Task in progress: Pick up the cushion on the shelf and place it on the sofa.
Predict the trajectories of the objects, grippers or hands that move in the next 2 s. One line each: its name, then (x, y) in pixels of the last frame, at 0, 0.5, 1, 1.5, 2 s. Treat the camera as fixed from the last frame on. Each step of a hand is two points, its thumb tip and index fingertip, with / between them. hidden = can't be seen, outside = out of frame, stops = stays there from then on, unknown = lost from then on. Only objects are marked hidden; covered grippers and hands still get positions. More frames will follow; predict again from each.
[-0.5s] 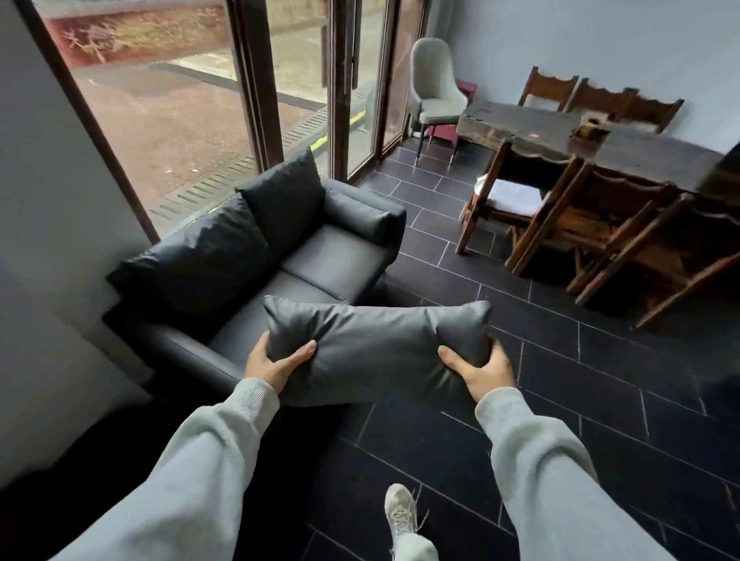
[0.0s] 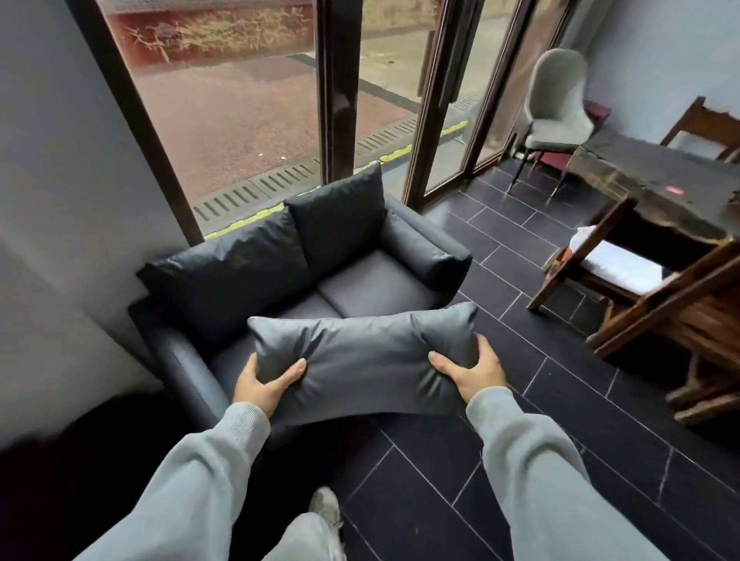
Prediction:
small gray rectangular leather cushion: (364, 363) (318, 265) (257, 288) (228, 361) (232, 372)
left hand: (305, 365)/(286, 359) (275, 273)/(257, 285) (237, 327)/(226, 346) (236, 399)/(247, 408) (254, 403)/(251, 414)
right hand: (428, 357)/(455, 340) (360, 240)/(378, 231) (257, 236)/(267, 244) (206, 326)/(216, 324) (210, 342)/(213, 340)

